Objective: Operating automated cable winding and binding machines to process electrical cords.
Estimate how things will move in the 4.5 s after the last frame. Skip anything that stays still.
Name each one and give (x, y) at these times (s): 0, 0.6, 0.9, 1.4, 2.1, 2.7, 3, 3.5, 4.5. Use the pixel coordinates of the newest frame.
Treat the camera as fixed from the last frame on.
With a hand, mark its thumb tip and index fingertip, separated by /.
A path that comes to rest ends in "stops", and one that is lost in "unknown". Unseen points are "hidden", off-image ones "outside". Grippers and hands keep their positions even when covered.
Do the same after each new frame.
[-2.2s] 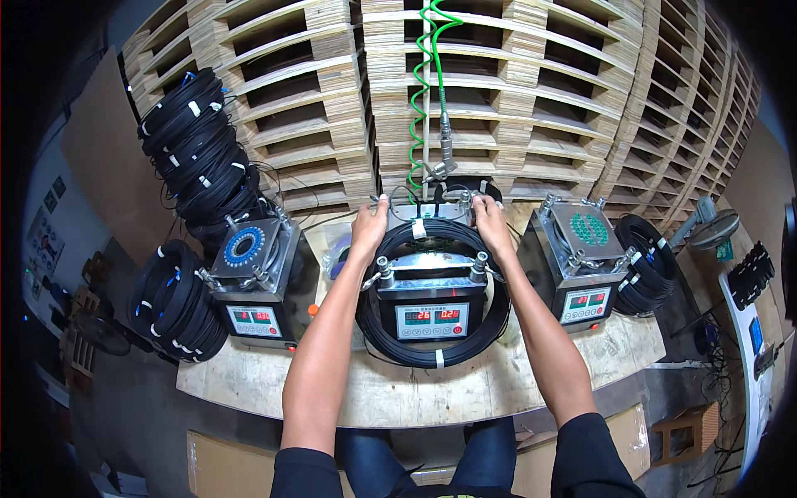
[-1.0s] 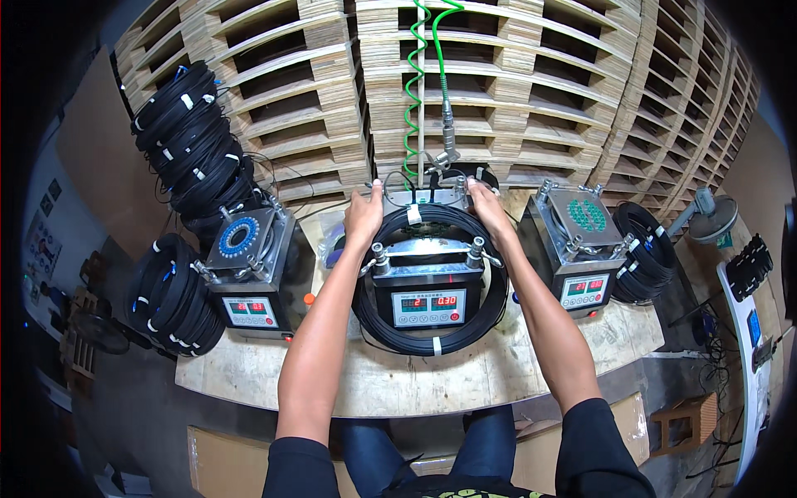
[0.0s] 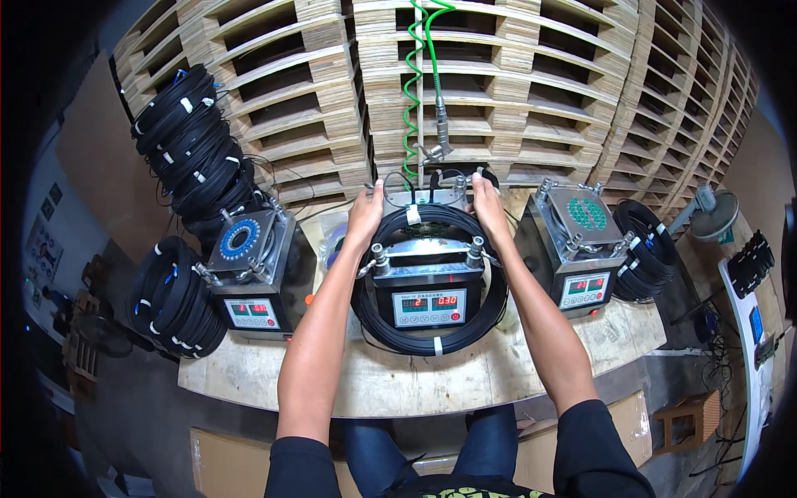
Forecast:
left hand: (378, 182)/(367, 193) (377, 183)/(373, 193) (375, 184)/(373, 195) (369, 186)/(369, 199) (367, 188)/(369, 200) (372, 194)/(363, 187) (362, 189)/(366, 188) (370, 176)/(377, 179) (377, 167)/(389, 177)
right hand: (475, 174)/(470, 183) (473, 177)/(474, 183) (480, 182)/(473, 194) (458, 175)/(462, 185) (462, 179)/(470, 171) (468, 188)/(459, 162) (475, 200)/(468, 186) (477, 199)/(470, 198) (476, 197)/(469, 199)

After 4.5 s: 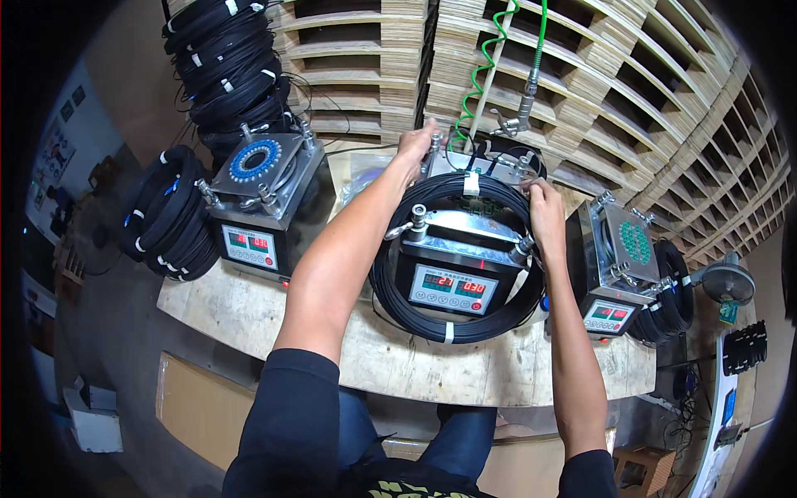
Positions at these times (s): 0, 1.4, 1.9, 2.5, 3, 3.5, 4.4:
left hand: (427, 118)/(436, 132) (395, 233)/(382, 227) (421, 232)/(409, 219) (419, 241)/(394, 189) (424, 240)/(397, 189) (413, 231)/(395, 195) (470, 151)/(467, 139)
right hand: (533, 185)/(523, 184) (530, 183)/(522, 179) (546, 186)/(541, 182) (528, 264)/(542, 253) (486, 256)/(495, 258) (485, 175)/(483, 161) (506, 168)/(517, 171)

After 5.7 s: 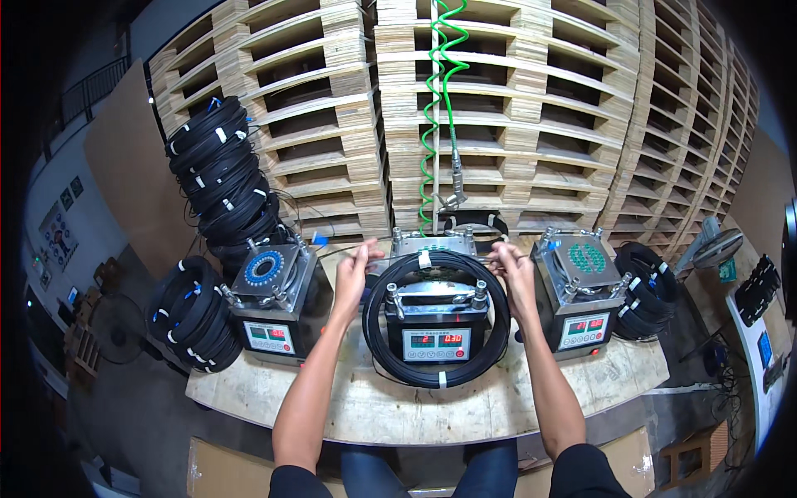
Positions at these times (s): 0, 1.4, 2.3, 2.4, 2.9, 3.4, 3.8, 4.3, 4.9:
coiled black cable with blue connectors: (436, 319) (436, 321) (442, 319) (443, 319) (440, 319) (434, 431) stops
left hand: (366, 245)/(378, 240) (376, 275)/(377, 273) (387, 306)/(390, 283) (385, 307)/(387, 283) (376, 297)/(382, 276) (384, 411)/(388, 392) (384, 416)/(391, 396) (373, 409)/(389, 397) (409, 266)/(401, 251)
right hand: (504, 247)/(496, 246) (500, 272)/(494, 257) (493, 297)/(489, 273) (492, 297)/(489, 273) (501, 294)/(496, 268) (487, 409)/(477, 382) (485, 410)/(473, 387) (495, 415)/(474, 388) (471, 252)/(473, 259)

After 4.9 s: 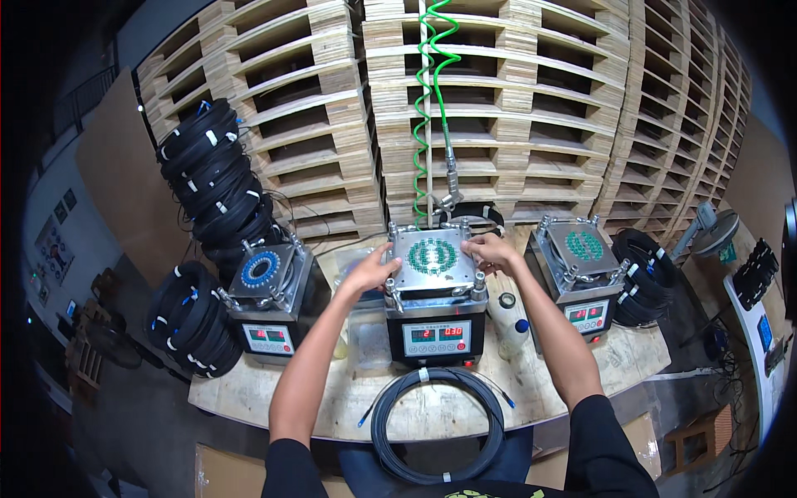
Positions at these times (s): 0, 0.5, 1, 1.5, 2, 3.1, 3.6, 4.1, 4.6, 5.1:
square metal fixture plate with green sockets: (432, 258) (422, 229) (398, 228) (389, 215) stops
metal air gun on green coiled hose: (452, 192) (452, 192) (452, 192) (452, 192) (452, 192) (473, 194) (472, 252) (484, 245) (455, 246) (466, 242)
left hand: (402, 260)/(392, 245) (407, 261)/(397, 235) (391, 248)/(384, 255) (386, 246)/(374, 262) (383, 245)/(371, 238) (381, 255)/(362, 223) (382, 254)/(360, 222) (381, 252)/(357, 222) stops
right hand: (463, 243)/(466, 250) (453, 206)/(454, 212) (417, 196)/(439, 193) (467, 236)/(464, 226) (474, 244)/(473, 232) (462, 194)/(456, 179) (458, 255)/(457, 240) (471, 251)/(472, 235) (440, 253)/(442, 236) (452, 244)/(455, 229)

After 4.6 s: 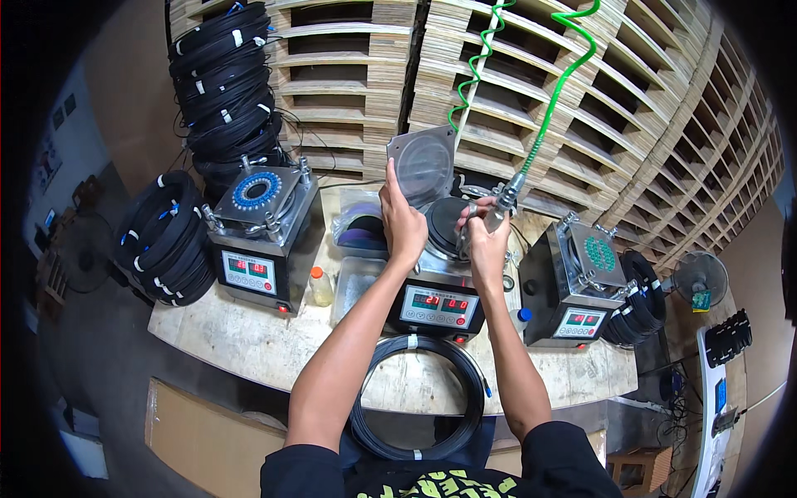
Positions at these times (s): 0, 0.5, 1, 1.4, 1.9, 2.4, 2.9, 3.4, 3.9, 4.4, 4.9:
metal air gun on green coiled hose: (493, 217) (506, 215) (479, 189) (479, 186) (497, 186) (546, 213) (567, 252) (563, 258) (525, 236) (549, 216) (569, 228)
round black polishing pad: (450, 224) (450, 224) (450, 224) (450, 224) (450, 224) (450, 224) (463, 229) (462, 221) (449, 192) (457, 192) (458, 224)
left hand: (406, 210)/(389, 160) (404, 207)/(383, 160) (405, 209)/(386, 160) (407, 211)/(384, 162) (406, 207)/(384, 161) (410, 201)/(399, 156) (447, 237)/(462, 228) (444, 243)/(461, 242) (435, 206)/(441, 188) (439, 208)/(447, 189) (441, 243)/(451, 229)
right hand: (472, 219)/(479, 203) (488, 213)/(495, 198) (461, 189)/(469, 179) (457, 188)/(466, 174) (474, 184)/(482, 171) (525, 212)/(531, 198) (541, 249)/(543, 232) (532, 258)/(537, 237) (499, 235)/(504, 220) (527, 209)/(535, 197) (548, 222)/(555, 210)

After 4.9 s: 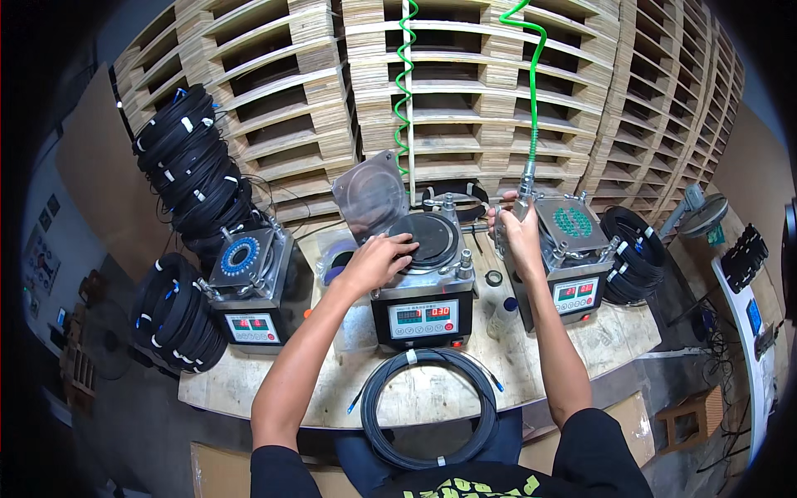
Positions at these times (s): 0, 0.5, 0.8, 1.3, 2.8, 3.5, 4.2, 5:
metal air gun on green coiled hose: (519, 209) (512, 207) (472, 167) (437, 162) stops
small clear bottle with blue cap: (502, 319) (502, 319) (502, 319) (502, 319) (444, 233) (436, 215) (452, 215) (501, 308)
left hand: (407, 260)/(414, 245) (406, 254)/(417, 247) (370, 230)/(364, 216) (369, 243)/(355, 209) (370, 241)/(352, 206) (374, 239)/(355, 206) (370, 242)/(351, 206) (362, 240)/(343, 204)
right hand: (502, 209)/(506, 196) (496, 212)/(498, 196) (463, 170)/(470, 168) (456, 158)/(458, 150) (474, 238)/(459, 217) (465, 213)/(458, 197) (464, 231)/(465, 204) (492, 312)/(513, 285)

